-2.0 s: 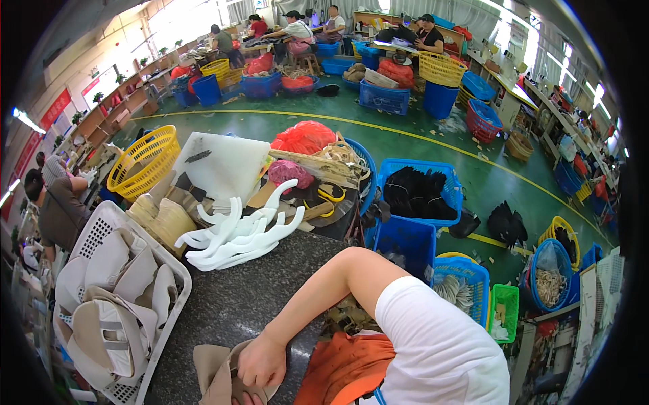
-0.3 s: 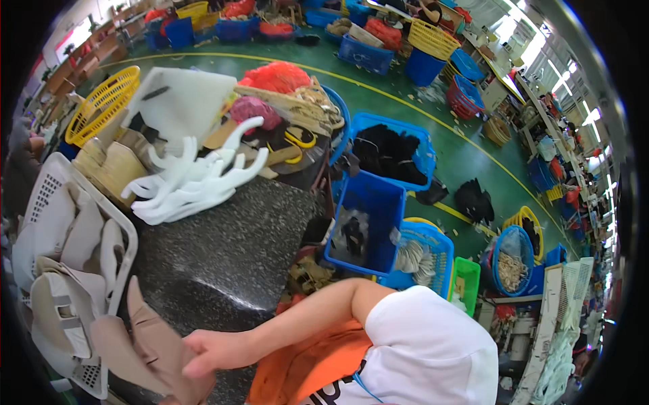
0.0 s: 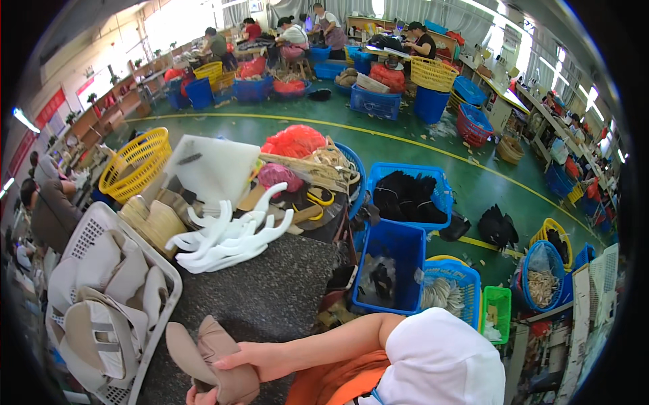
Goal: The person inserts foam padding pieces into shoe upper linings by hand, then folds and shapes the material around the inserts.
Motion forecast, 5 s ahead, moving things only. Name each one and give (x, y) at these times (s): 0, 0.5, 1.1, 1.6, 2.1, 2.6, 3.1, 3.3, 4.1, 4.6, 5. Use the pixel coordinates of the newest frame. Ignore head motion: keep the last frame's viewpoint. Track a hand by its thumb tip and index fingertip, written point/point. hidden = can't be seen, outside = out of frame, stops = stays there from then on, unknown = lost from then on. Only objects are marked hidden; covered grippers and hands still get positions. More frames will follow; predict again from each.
beige shoe upper: (215, 362) (220, 356) (220, 355) (227, 357) (232, 353) (233, 344) (215, 352) (226, 351) (229, 350) (223, 347) (226, 339)
left hand: (231, 401)/(218, 388) (241, 403)/(224, 388) (234, 390)/(224, 393) (259, 404)/(254, 392) (243, 383)/(233, 374) (230, 375)/(227, 366) (206, 372)/(191, 360) (232, 369)/(227, 361) (274, 385)/(266, 385) (237, 378)/(228, 382) (238, 377)/(234, 376)
right hand: (216, 359)/(204, 365) (222, 353)/(211, 353) (222, 361)/(211, 357) (230, 358)/(216, 359) (239, 348)/(228, 339) (248, 355)/(231, 346) (239, 354)/(222, 337) (240, 356)/(225, 344) (241, 355)/(219, 341) (250, 362)/(220, 338) (244, 353)/(220, 324)

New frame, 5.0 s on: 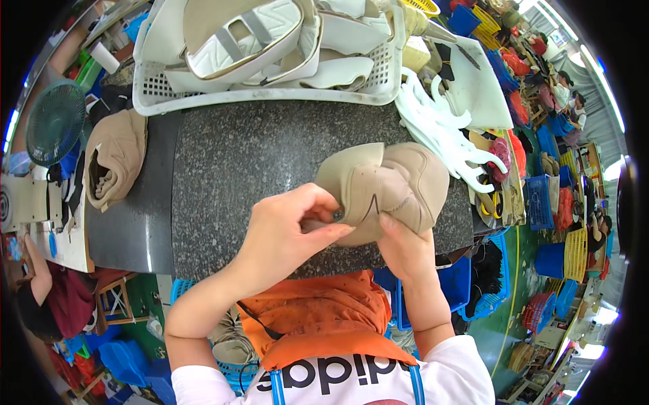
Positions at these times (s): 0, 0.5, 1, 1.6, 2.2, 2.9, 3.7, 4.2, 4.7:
beige shoe upper: (383, 190) (376, 183) (356, 158) (362, 173) (375, 194) (381, 193) (371, 188) (375, 183) (372, 177)
left hand: (339, 225)/(332, 219) (316, 210)/(319, 152) (300, 171)/(297, 137) (338, 182)/(328, 142) (340, 223)/(347, 209) (355, 224)/(350, 225) (347, 228)/(348, 223) (339, 222)/(328, 220) (338, 219)/(336, 213)
right hand: (380, 218)/(386, 171) (361, 223)/(356, 180) (371, 183)/(357, 151) (373, 191)/(368, 163) (379, 205)/(376, 173) (367, 219)/(372, 176) (370, 194)/(364, 153) (371, 207)/(365, 172) (364, 214)/(361, 166)

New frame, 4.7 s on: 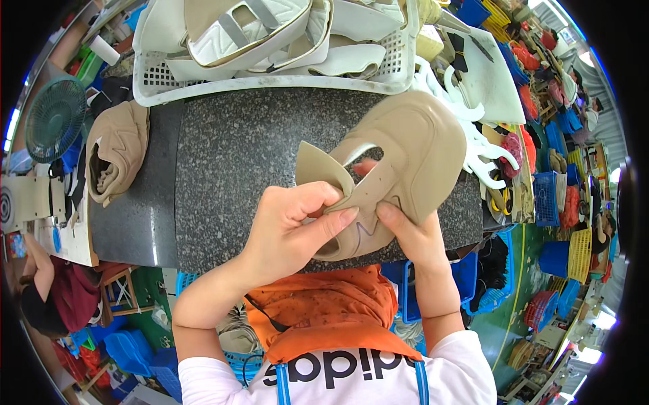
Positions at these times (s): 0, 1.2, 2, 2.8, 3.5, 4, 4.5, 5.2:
beige shoe upper: (385, 174) (321, 167) (347, 167) (395, 196) (351, 184) (102, 194) (111, 125) (111, 129)
beige shoe upper: hidden (168, 22) (168, 22) (168, 22) (168, 22) (168, 22) (168, 22) (201, 122)
left hand: (349, 217)/(348, 211) (305, 194)/(322, 178) (356, 215)/(357, 183) (387, 201)/(402, 187) (294, 183)/(315, 164) (145, 219)/(133, 191) (114, 171)/(113, 154) (128, 57)/(156, 57)
right hand: (376, 212)/(374, 162) (344, 200)/(337, 189) (392, 189)/(383, 176) (408, 209)/(408, 201) (341, 237)/(361, 215) (348, 208)/(347, 193) (379, 210)/(379, 207) (429, 145)/(430, 150)

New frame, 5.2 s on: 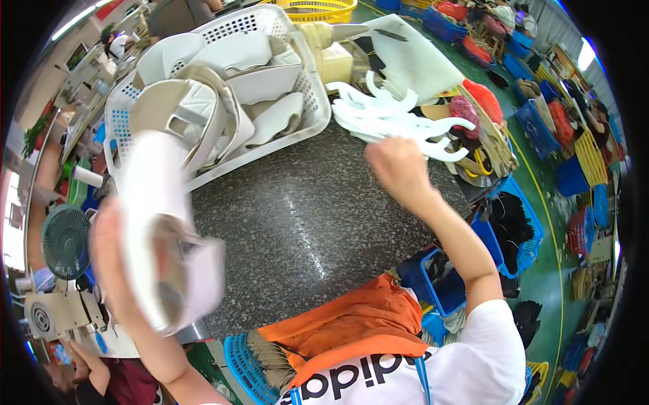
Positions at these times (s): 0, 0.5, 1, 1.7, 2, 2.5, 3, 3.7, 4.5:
beige shoe upper: (167, 238) (317, 298) (327, 273) (319, 258) (328, 268) (334, 264) (327, 258) (339, 246) (352, 235)
white curved foam strip: hidden hidden (447, 66) (308, 159) (282, 249) (298, 227) (280, 236) (289, 248) (306, 256)
left hand: (104, 206)/(123, 196) (285, 231)/(297, 249) (375, 175)/(387, 147) (279, 243)/(280, 227) (281, 236)/(288, 224) (292, 240)/(290, 228) (279, 223)/(280, 203) (290, 228)/(282, 203) (302, 221)/(305, 202)
right hand: (376, 156)/(380, 160) (384, 111)/(382, 103) (439, 69)/(430, 75) (337, 192)/(328, 174) (300, 243)/(304, 232) (318, 223)/(324, 214) (313, 224)/(315, 222) (305, 230)/(302, 221) (327, 219)/(325, 215)

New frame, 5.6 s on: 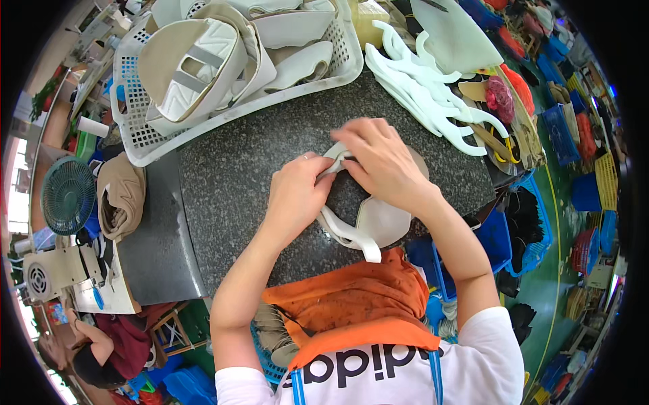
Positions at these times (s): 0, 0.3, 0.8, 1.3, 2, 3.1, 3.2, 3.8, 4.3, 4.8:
beige shoe upper: (375, 202) (322, 222) (304, 224) (298, 217) (289, 218) (283, 176) (273, 180) (259, 188) (250, 198) (232, 197)
white curved foam strip: (331, 215) (319, 160) (301, 174) (293, 176) (274, 176) hidden hidden hidden hidden hidden
left hand: (334, 180)/(329, 160) (305, 181)/(300, 151) (308, 200)/(316, 176) (287, 191)/(283, 184) (271, 186)/(257, 161) (293, 202)/(294, 177) (269, 197)/(266, 174) (272, 232)/(265, 175) (262, 234)/(255, 187) (234, 243)/(240, 186)
right hand: (348, 152)/(350, 145) (341, 190)/(352, 144) (311, 177)/(303, 168) (312, 165)/(310, 160) (285, 170)/(283, 168) (305, 99)/(300, 110) (288, 124)/(297, 124) (259, 139)/(288, 143) (229, 146)/(251, 154) (273, 216)/(276, 188)

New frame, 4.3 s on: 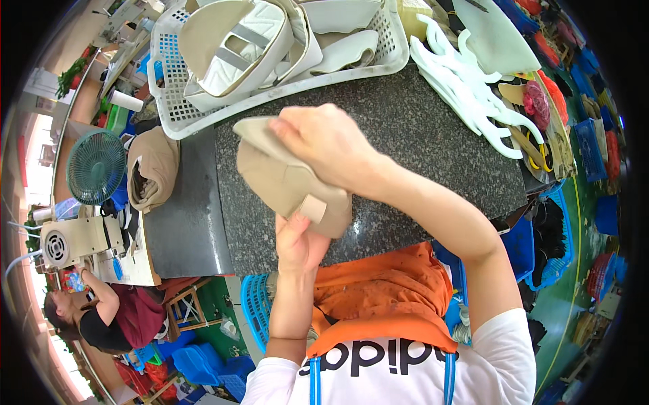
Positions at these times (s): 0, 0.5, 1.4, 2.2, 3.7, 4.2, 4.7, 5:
beige shoe upper: (290, 177) (273, 174) (274, 161) (274, 177) (292, 165) (269, 188) (315, 182) (332, 186)
left hand: (300, 214)/(294, 167) (271, 220)/(281, 165) (278, 193)/(295, 149) (247, 203)/(263, 161) (316, 184)/(299, 152) (316, 208)/(297, 158) (337, 233)/(332, 210) (322, 220)/(319, 194)
right hand: (273, 123)/(294, 134) (315, 195)/(320, 167) (297, 141)/(287, 141) (325, 187)/(323, 166) (344, 173)/(363, 172) (351, 206)/(341, 177) (322, 277)/(294, 252) (337, 219)/(316, 183)

